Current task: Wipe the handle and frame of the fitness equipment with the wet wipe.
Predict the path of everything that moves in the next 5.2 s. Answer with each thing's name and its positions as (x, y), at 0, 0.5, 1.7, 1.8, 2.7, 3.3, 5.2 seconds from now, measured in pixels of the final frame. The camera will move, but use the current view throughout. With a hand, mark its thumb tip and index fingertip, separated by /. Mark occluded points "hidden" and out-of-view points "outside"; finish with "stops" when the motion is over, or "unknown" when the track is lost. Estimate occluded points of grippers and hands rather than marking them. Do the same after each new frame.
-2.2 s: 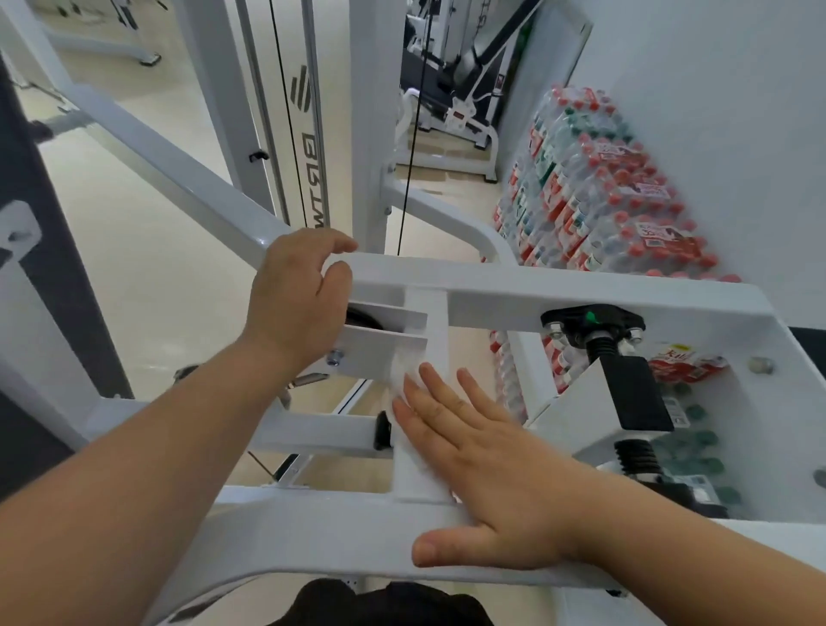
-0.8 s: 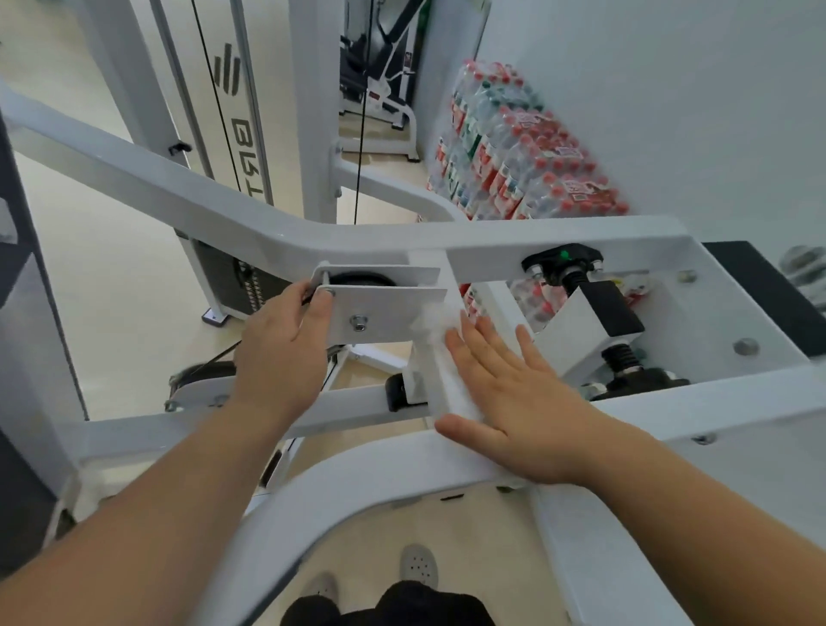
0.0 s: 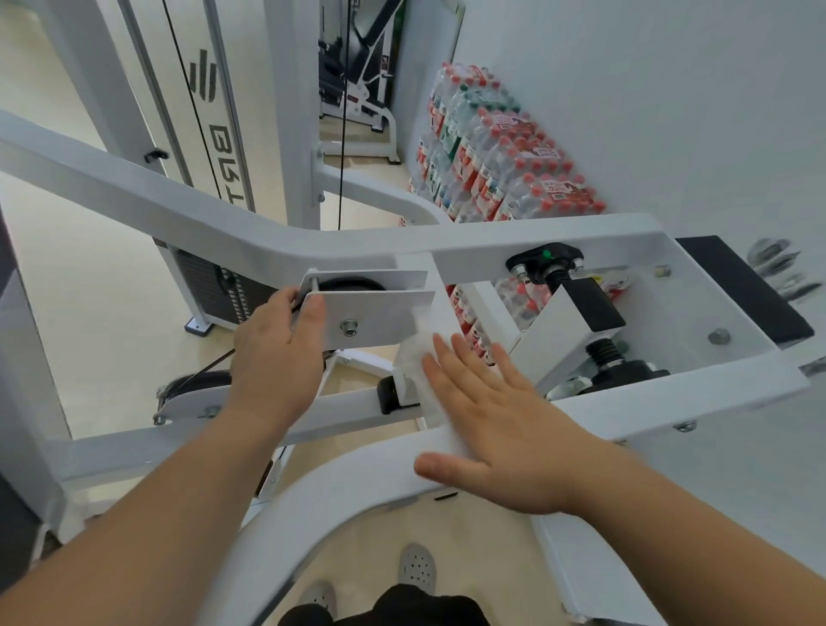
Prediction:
white wet wipe: (418, 364) (356, 271) (352, 331) (342, 358) (336, 333) (354, 318) (306, 320)
left hand: (307, 288)/(314, 289) (278, 285)/(314, 295) (263, 297)/(275, 289) (291, 311)/(295, 303) (313, 317)/(275, 331) (267, 316)/(292, 307) (284, 310)/(306, 327)
right hand: (421, 456)/(427, 349) (323, 366)/(349, 271) (368, 314)/(358, 301) (356, 325)/(343, 311) (351, 333)/(355, 318) (290, 303)/(307, 288) (241, 299)/(265, 297)

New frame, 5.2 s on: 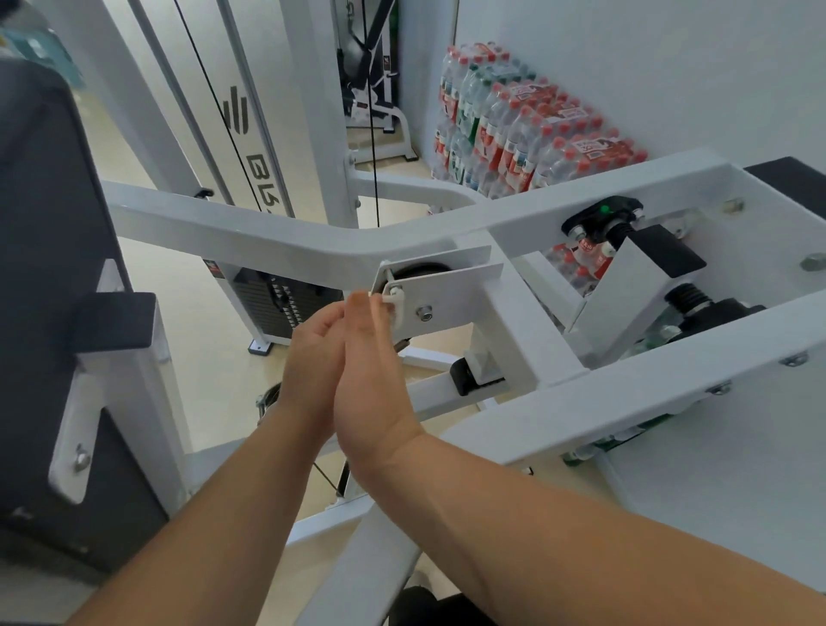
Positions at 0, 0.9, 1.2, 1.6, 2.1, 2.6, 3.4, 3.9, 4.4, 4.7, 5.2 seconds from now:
white wet wipe: (395, 306) hidden hidden hidden hidden hidden hidden (640, 208) (550, 177) (558, 179) (465, 205)
left hand: (374, 300)/(392, 314) (582, 282)/(547, 286) (570, 307)/(525, 322) (567, 308)/(524, 326) (559, 300)/(529, 320) (561, 300)/(528, 320) (579, 299)/(541, 317) (606, 284)/(576, 259) (549, 241)/(529, 213) (515, 220)/(485, 242) (374, 242)/(376, 256)
right hand: (345, 291)/(349, 293) (625, 276)/(625, 286) (638, 318)/(610, 295) (639, 304)/(604, 295) (623, 338)/(581, 336) (605, 341)/(577, 337) (647, 299)/(608, 293) (631, 273)/(617, 221) (549, 213)/(535, 182) (557, 213)/(553, 167) (486, 210)/(460, 197)

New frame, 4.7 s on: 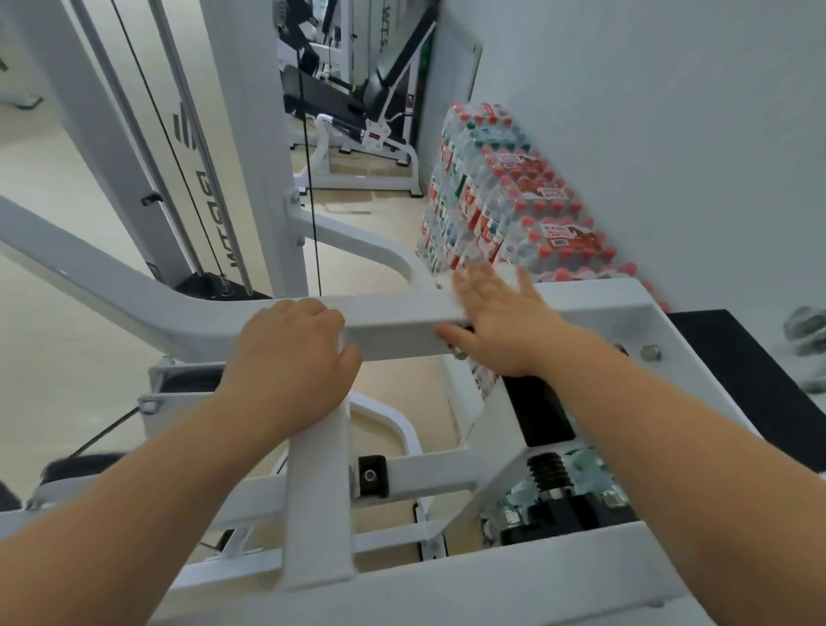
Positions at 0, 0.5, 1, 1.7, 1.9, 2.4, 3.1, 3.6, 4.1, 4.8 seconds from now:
white wet wipe: (449, 284) (312, 300) (274, 299) (315, 304) (300, 287) (414, 291) (663, 266) (629, 283) (628, 275) (534, 325)
left hand: (349, 337)/(333, 345) (175, 329)/(196, 338) (123, 323)/(184, 315) (137, 318)/(185, 304) (197, 307)/(228, 310) (376, 312)/(365, 315) (505, 346)/(490, 280) (498, 342)/(487, 281) (495, 340)/(486, 280) (405, 383)/(408, 323)
right hand: (435, 324)/(454, 266) (314, 318)/(326, 283) (274, 299)/(282, 283) (307, 318)/(320, 282) (263, 346)/(282, 299) (410, 328)/(411, 284) (590, 310)/(598, 268) (588, 339)/(574, 282) (590, 309)/(601, 265) (577, 323)/(541, 309)

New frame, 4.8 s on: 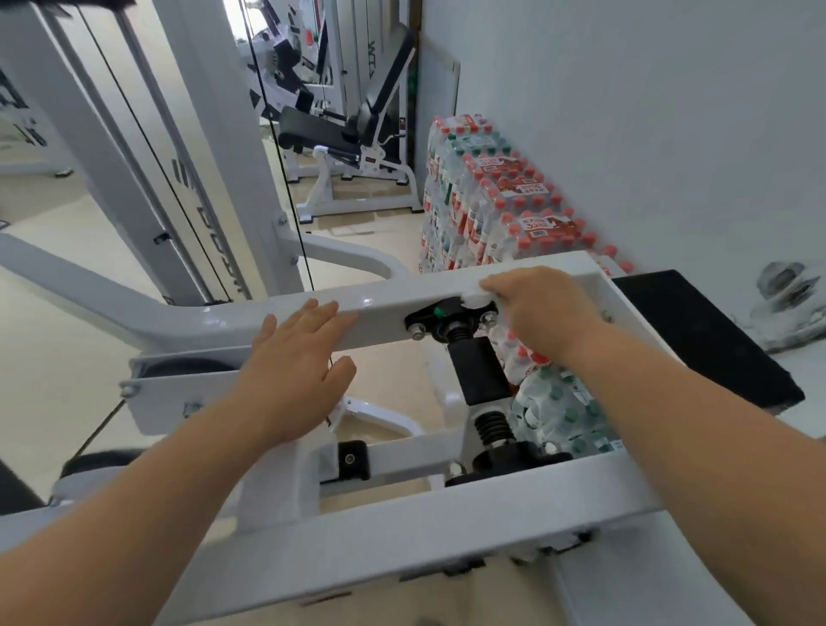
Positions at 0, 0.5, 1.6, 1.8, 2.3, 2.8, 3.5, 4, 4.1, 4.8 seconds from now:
white wet wipe: (478, 298) (403, 385) (422, 531) (425, 520) (404, 455) (381, 468) (383, 457) (439, 487) (451, 493) (497, 466)
left hand: (345, 352)/(355, 305) (303, 465)/(318, 399) (344, 575)/(332, 510) (340, 542)/(316, 492) (330, 535)/(308, 483) (330, 533)/(308, 484) (331, 540)/(310, 484) (330, 540)/(311, 484) (331, 543)/(311, 487) (402, 516)/(407, 457)
right hand: (515, 291)/(484, 283) (424, 368)/(406, 350) (431, 533)/(417, 532) (444, 525)/(434, 509) (373, 491)/(419, 439) (340, 514)/(382, 453) (384, 481)/(386, 452) (424, 484)/(423, 465) (459, 505)/(461, 482) (426, 472)/(467, 449)

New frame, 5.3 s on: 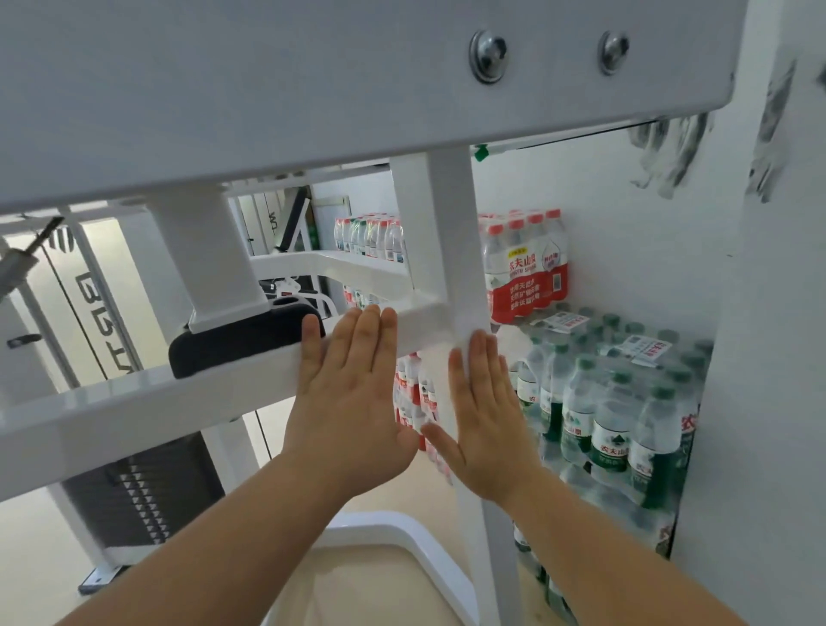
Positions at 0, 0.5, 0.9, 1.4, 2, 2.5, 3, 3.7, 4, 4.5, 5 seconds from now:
white wet wipe: (497, 346) (504, 367) (486, 319) (504, 374) (432, 363) (432, 361) (435, 428) (436, 417) (452, 458) (458, 502) (476, 504)
left hand: (407, 423)/(378, 318) (413, 414)/(382, 306) (432, 415)/(428, 315) (429, 451)/(454, 378) (448, 461)/(422, 391) (483, 526)/(460, 457) (489, 573)/(465, 490) (477, 591)/(474, 507) (467, 591)/(480, 525) outside/(481, 556) outside/(476, 569)
right hand: (426, 413)/(459, 346) (442, 441)/(472, 373) (427, 392)/(468, 323) (436, 431)/(482, 374) (456, 421)/(436, 357) (450, 442)/(435, 367) (452, 505)/(431, 431) (448, 479)/(444, 413) (463, 525)/(452, 461) (486, 552)/(451, 510) (488, 556)/(469, 529)

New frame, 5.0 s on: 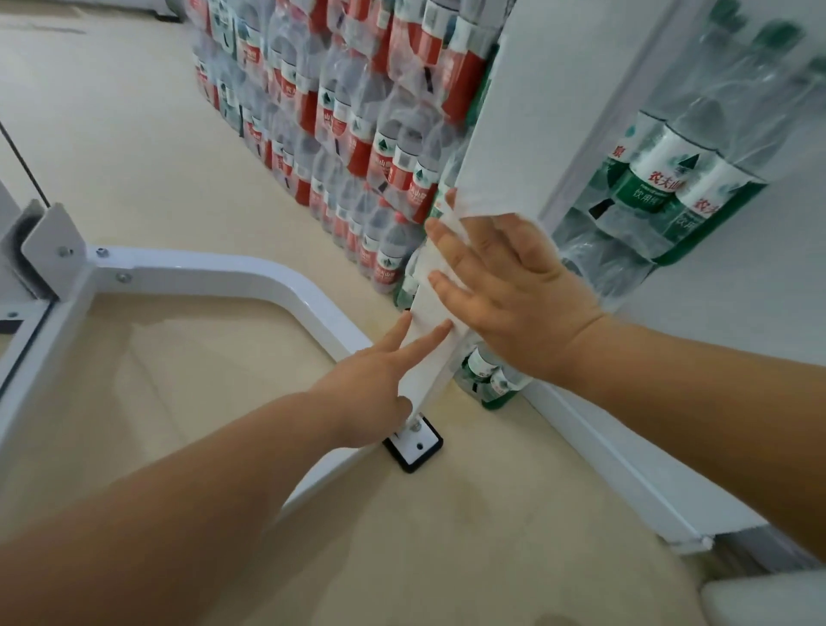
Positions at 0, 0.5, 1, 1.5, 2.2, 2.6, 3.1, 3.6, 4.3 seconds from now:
white wet wipe: (471, 219) (423, 318) (400, 351) (396, 360) (386, 376) (334, 435) (322, 437) (346, 417) (287, 466)
left hand: (399, 395)/(451, 314) (354, 478)/(377, 416) (334, 507)/(352, 437) (324, 510)/(347, 440) (297, 531)/(322, 460) (220, 593)/(228, 505) (202, 602)/(214, 513) (209, 616)/(214, 505) (214, 619)/(213, 507)
right hand: (476, 297)/(443, 260) (444, 372)/(397, 337) (414, 407)/(383, 366) (414, 417)/(385, 374) (383, 428)/(365, 391) (309, 493)/(310, 432) (304, 522)/(313, 437) (297, 468)/(339, 414) (245, 561)/(270, 473)

